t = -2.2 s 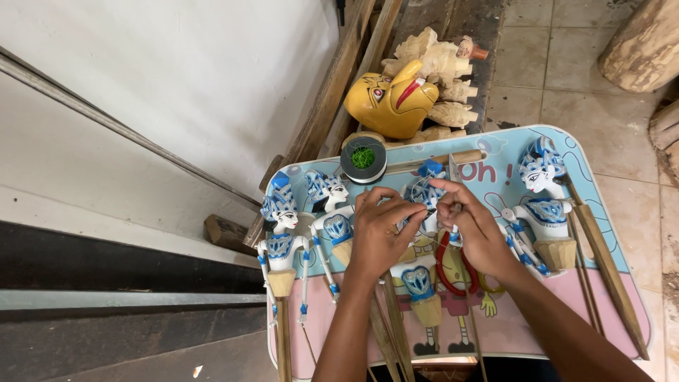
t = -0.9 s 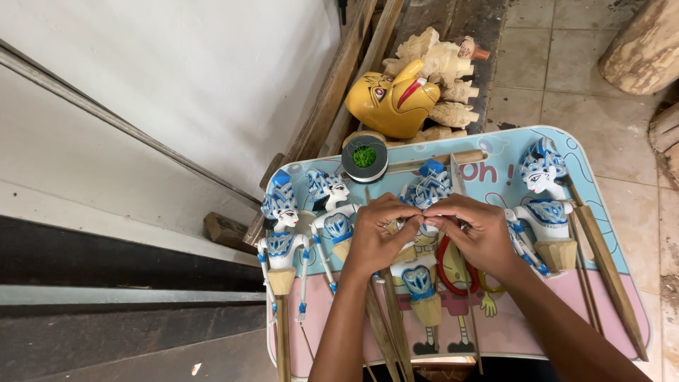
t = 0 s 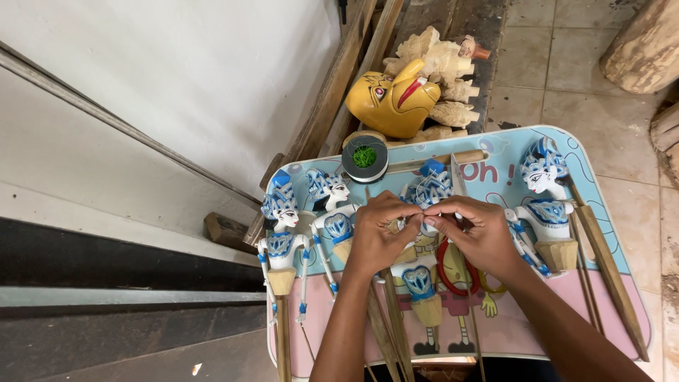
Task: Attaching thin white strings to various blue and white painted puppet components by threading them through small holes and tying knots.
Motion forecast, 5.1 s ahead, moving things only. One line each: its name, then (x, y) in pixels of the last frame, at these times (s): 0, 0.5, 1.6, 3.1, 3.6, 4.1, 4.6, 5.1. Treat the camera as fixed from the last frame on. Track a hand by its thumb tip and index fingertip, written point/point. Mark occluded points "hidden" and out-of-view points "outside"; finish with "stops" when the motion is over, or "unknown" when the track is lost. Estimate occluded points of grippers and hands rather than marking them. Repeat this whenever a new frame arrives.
blue and white puppet arm with thin rod: (458, 225) (459, 224) (460, 218) (430, 229) stops
right hand: (429, 215)/(422, 211) (431, 214)/(423, 212) (435, 211)/(429, 210) (431, 220)/(426, 196) (429, 222)/(426, 203) stops

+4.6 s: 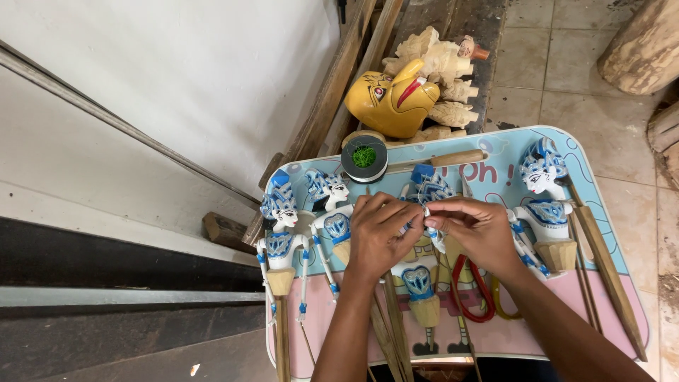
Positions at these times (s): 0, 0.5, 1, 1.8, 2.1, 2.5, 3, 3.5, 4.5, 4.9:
blue and white puppet arm with thin rod: (432, 232) (434, 233) (432, 233) (434, 229) (436, 227) (433, 226) (427, 229) (423, 228) (416, 224) (416, 225)
thin white string: hidden hidden hidden hidden hidden (430, 206) (431, 206) (433, 202) (485, 208) (528, 197)
short blue and white puppet arm segment: (408, 226) hidden hidden hidden hidden hidden hidden hidden (394, 244) (394, 244)
left hand: (421, 212)/(424, 210) (414, 212)/(428, 207) (409, 213)/(424, 202) (429, 217)/(431, 198) (437, 213)/(438, 194) (425, 211)/(428, 196) (421, 209)/(420, 193) (416, 204)/(413, 191) (410, 206)/(408, 193) (409, 206)/(406, 192)
right hand: (431, 223)/(429, 204) (429, 222)/(426, 204) (430, 222)/(427, 206) (438, 209)/(432, 204) (446, 205)/(440, 205) (439, 202)/(433, 203) (441, 203)/(435, 205) (444, 211)/(436, 192) (508, 208)/(506, 218) (551, 195)/(534, 208)

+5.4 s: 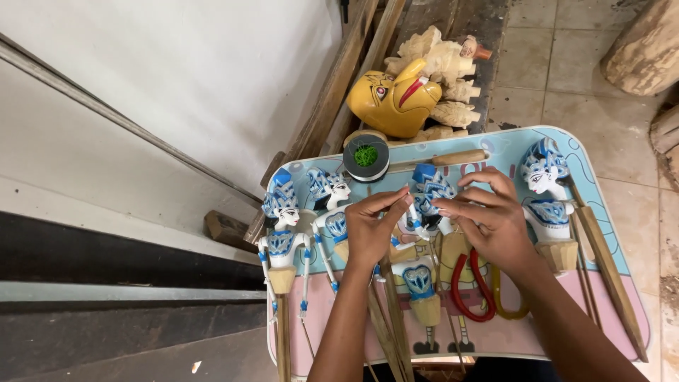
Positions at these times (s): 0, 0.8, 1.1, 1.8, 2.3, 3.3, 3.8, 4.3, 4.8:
blue and white puppet arm with thin rod: (416, 222) (415, 220) (415, 220) (415, 220) (415, 221) (428, 239) (427, 238) (426, 235) (422, 233)
thin white string: (437, 207) (448, 199) (454, 191) (461, 226) (446, 206) (437, 209) (443, 211) (457, 208) (458, 201)
left hand: (411, 198)/(407, 185) (410, 198)/(406, 185) (410, 197)/(406, 184) (410, 197)/(406, 186) (411, 197)/(407, 185) (432, 215)/(432, 203) (427, 217)/(428, 204) (426, 213)/(425, 202) (423, 212)/(422, 200)
right hand: (443, 208)/(435, 204) (455, 202)/(443, 197) (481, 192)/(454, 200) (466, 195)/(455, 190) (452, 202)/(445, 195) (440, 213)/(422, 200) (439, 212)/(433, 215) (441, 209)/(442, 211) (448, 204)/(449, 199)

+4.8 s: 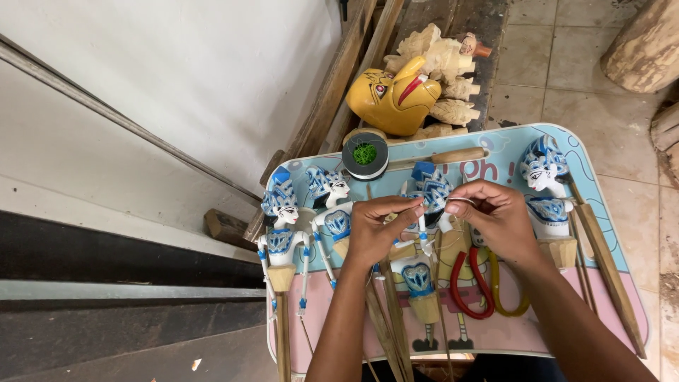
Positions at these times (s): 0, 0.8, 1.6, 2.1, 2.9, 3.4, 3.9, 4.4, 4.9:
blue and white puppet arm with thin rod: (422, 232) (406, 222) (408, 225) (408, 227) (408, 228) (409, 228) (409, 227) (408, 225) (416, 227)
thin white string: (458, 199) (469, 228) (432, 218) (435, 219) (425, 213) (426, 214) (426, 214) (442, 202) (427, 203)
left hand: (423, 211)/(422, 199) (404, 195)/(404, 188) (407, 198)/(407, 191) (410, 200)/(410, 193) (409, 200)/(409, 194) (410, 200)/(409, 194) (410, 200)/(409, 193) (409, 200)/(407, 191) (415, 201)/(412, 190)
right hand: (448, 203)/(449, 198) (460, 201)/(453, 189) (438, 226)/(425, 217) (441, 237)/(437, 235) (438, 238)/(441, 234) (439, 241)/(438, 244) (437, 245)/(441, 241) (445, 211)/(436, 209) (444, 210)/(434, 191)

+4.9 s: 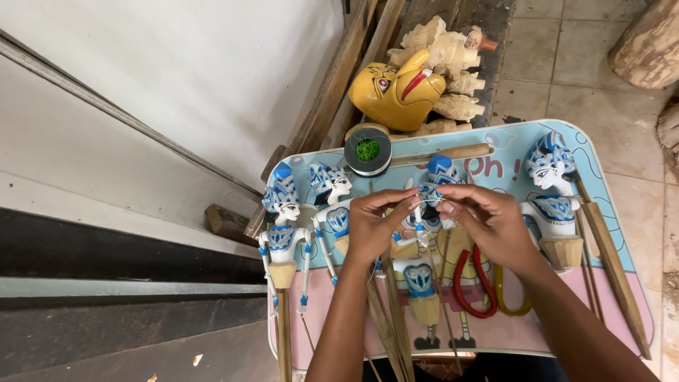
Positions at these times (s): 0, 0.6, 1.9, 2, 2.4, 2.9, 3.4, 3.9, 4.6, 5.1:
blue and white puppet arm with thin rod: (419, 225) (415, 224) (408, 223) (407, 223) (402, 221) (399, 220) (397, 218) (402, 223) (410, 225) (412, 226)
thin white string: (431, 201) (429, 194) (432, 189) (433, 192) (428, 194) (445, 214) (535, 240) (478, 268) (474, 254) (474, 258)
left hand: (419, 199)/(416, 188) (416, 196)/(414, 187) (413, 193)/(411, 184) (411, 193)/(409, 183) (403, 193)/(403, 185) (399, 192)/(398, 183) (397, 190)/(400, 186) (405, 194)/(406, 185) (416, 196)/(414, 189) (414, 196)/(413, 188)
right hand: (448, 208)/(438, 188) (454, 200)/(447, 187) (446, 204)/(445, 190) (445, 208)/(444, 190) (447, 206)/(441, 200) (473, 228)/(473, 237) (587, 214)/(582, 227) (441, 208)/(436, 183) (455, 194)/(441, 195) (449, 199)/(440, 196)

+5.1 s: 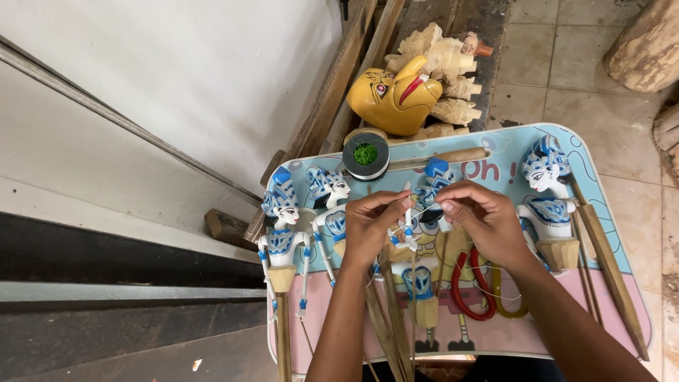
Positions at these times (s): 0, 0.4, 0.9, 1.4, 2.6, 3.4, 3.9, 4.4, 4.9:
blue and white puppet arm with thin rod: (408, 229) (409, 231) (411, 231) (413, 231) (385, 214) (388, 215) (395, 215) (406, 220) (405, 221)
thin white string: (470, 260) (475, 279) (476, 281) (471, 259) (478, 283) (480, 289) (472, 249) (475, 255) (475, 262)
short blue and white puppet arm segment: (396, 240) (396, 240) (396, 240) (396, 240) (396, 240) (404, 217) (409, 203) stops
left hand: (411, 199)/(409, 191) (411, 200)/(410, 192) (411, 201)/(409, 195) (416, 202)/(416, 195) (377, 185)/(377, 175) (380, 187)/(378, 177) (389, 189)/(386, 177) (406, 193)/(404, 182) (403, 194)/(401, 182)
right hand: (445, 202)/(436, 199) (428, 221)/(417, 222) (426, 222)/(414, 225) (457, 198)/(455, 196) (430, 231)/(417, 222) (403, 220)/(400, 213) (443, 190)/(436, 189) stops

